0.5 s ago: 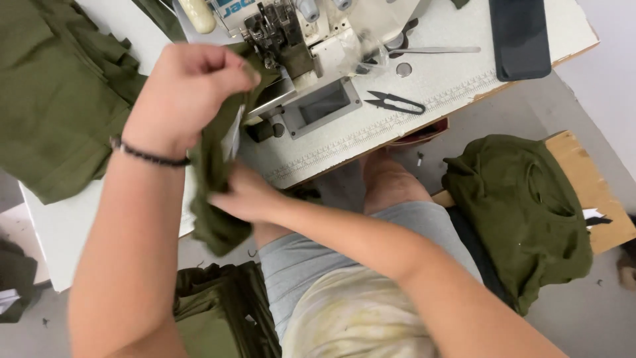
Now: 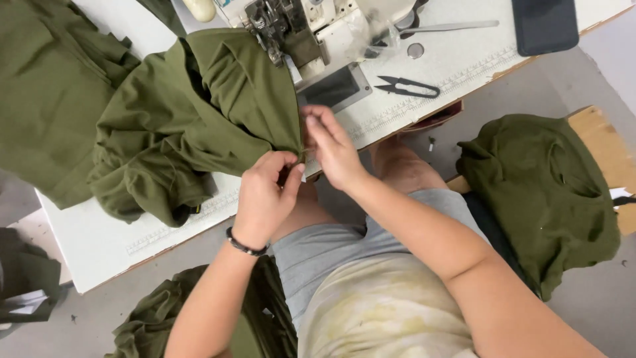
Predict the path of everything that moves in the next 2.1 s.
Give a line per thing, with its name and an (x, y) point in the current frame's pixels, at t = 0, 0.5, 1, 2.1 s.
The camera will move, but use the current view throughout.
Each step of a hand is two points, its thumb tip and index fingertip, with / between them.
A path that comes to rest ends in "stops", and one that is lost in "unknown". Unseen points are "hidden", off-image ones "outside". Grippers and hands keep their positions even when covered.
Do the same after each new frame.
olive green shirt: (194, 124) (197, 122) (198, 112) (158, 129)
left hand: (298, 167)/(295, 164) (319, 164)/(310, 171) (308, 133)/(303, 139) (270, 96)/(274, 91)
right hand: (308, 120)/(297, 113) (307, 91)/(306, 80) (294, 101)/(308, 68) (341, 90)/(352, 75)

